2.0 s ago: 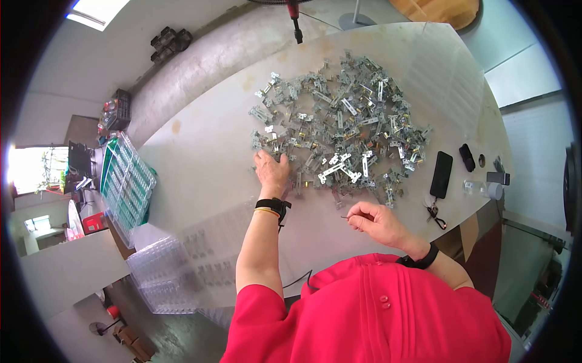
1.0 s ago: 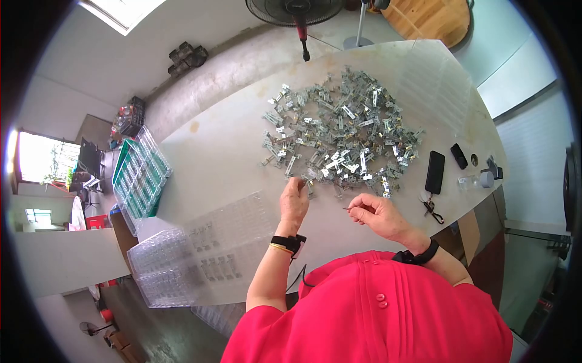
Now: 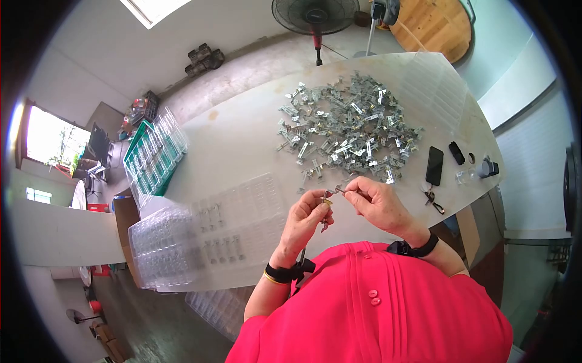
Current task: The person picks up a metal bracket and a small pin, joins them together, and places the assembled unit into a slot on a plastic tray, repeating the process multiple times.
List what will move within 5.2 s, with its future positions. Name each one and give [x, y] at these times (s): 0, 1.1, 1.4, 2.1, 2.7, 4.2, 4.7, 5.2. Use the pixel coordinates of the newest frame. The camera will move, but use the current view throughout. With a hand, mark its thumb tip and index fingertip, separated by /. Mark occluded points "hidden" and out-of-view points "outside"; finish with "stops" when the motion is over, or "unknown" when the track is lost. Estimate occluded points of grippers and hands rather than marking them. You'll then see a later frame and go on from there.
small metal pin: [342, 191] [359, 174] [354, 180] [350, 188] [332, 208] [358, 214] [372, 179] [361, 186]
silver metal bracket: [328, 205] [342, 194] [340, 185] [335, 192] [335, 219] [339, 222] [348, 192] [342, 193]
left hand: [326, 204]/[330, 195] [336, 197]/[340, 200] [332, 185]/[337, 188] [329, 194]/[332, 193] [327, 224]/[328, 216] [317, 201]/[338, 203] [342, 199]/[348, 191] [339, 199]/[340, 188]
right hand: [349, 194]/[349, 196] [363, 179]/[360, 180] [361, 184]/[359, 185] [358, 191]/[357, 192] [338, 211]/[335, 214] [366, 219]/[368, 214] [380, 185]/[379, 181] [370, 192]/[371, 188]

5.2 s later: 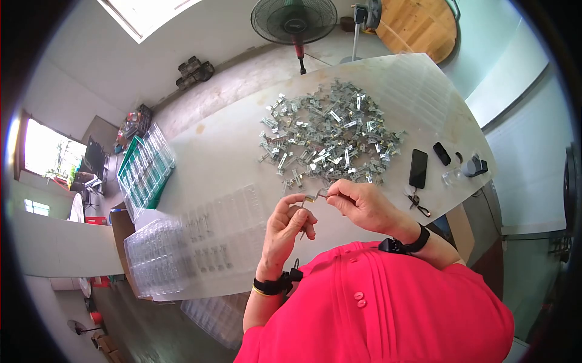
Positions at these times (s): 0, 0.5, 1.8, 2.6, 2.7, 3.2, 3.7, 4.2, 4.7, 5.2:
small metal pin: [323, 196] [304, 212] [317, 194] [321, 188] [322, 185] [311, 200] [312, 192] [305, 209] [319, 203] [322, 186]
silver metal bracket: [306, 203] [291, 218] [300, 204] [322, 214] [311, 212] [298, 224] [296, 211] [300, 206] [313, 202] [312, 210]
left hand: [303, 209]/[306, 198] [291, 225]/[292, 212] [295, 209]/[299, 205] [320, 222]/[316, 213] [316, 221]/[311, 212] [306, 229]/[298, 217] [296, 227]/[297, 226] [298, 217]/[293, 212] [311, 211]/[307, 205] [315, 222]/[316, 221]
right hand: [332, 201]/[334, 197] [313, 213]/[311, 204] [326, 198]/[326, 197] [326, 193]/[322, 192] [327, 190]/[323, 189] [316, 203]/[312, 203] [316, 199]/[314, 197] [314, 210]/[316, 210] [327, 202]/[329, 205] [327, 187]/[324, 189]

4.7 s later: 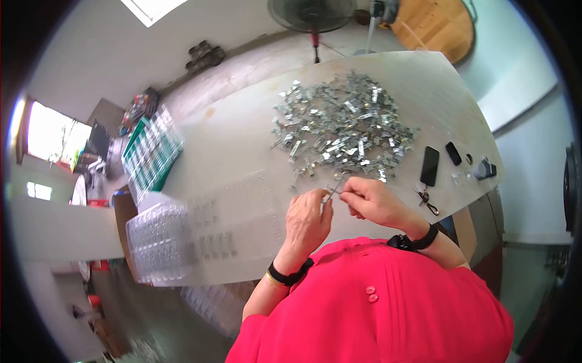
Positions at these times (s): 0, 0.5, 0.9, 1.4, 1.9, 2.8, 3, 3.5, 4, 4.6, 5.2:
small metal pin: [336, 192] [342, 175] [315, 183] [288, 185] [306, 194] [294, 199] [294, 202] [302, 226] [329, 221] [377, 194] [373, 156]
silver metal bracket: [332, 191] [334, 199] [307, 204] [267, 208] [216, 205] [223, 202] stops
silver metal bracket: [296, 181] [296, 181] [296, 181] [296, 181] [296, 181] [296, 181] [296, 181] [296, 181] [296, 181] [293, 171] [332, 172]
left hand: [327, 201]/[324, 194] [331, 212]/[331, 211] [308, 214]/[299, 208] [268, 213]/[263, 212] [219, 211]/[216, 213] [225, 207]/[220, 209] [231, 208]/[228, 209] [313, 244]/[311, 240] [319, 228]/[316, 226] [296, 181]/[291, 176] [329, 168]/[333, 166]
right hand: [346, 193]/[347, 196] [347, 177]/[343, 179] [320, 185]/[318, 187] [292, 190]/[290, 190] [308, 198]/[307, 198] [297, 201]/[297, 204] [297, 205]/[297, 207] [306, 228]/[308, 230] [336, 220]/[336, 223] [384, 194]/[383, 196] [381, 160]/[380, 165]

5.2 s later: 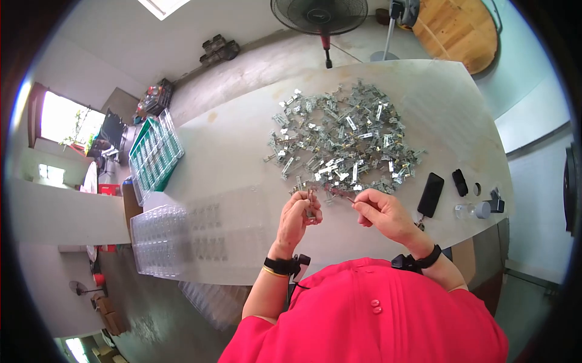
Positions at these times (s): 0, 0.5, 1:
small metal pin: [350, 200] [310, 219] [283, 241]
silver metal bracket: [310, 205] [303, 212] [280, 232]
left hand: [307, 201]/[312, 199] [294, 216]/[303, 215] [270, 234]/[271, 229]
right hand: [357, 206]/[356, 209] [316, 226]/[318, 229] [287, 248]/[290, 250]

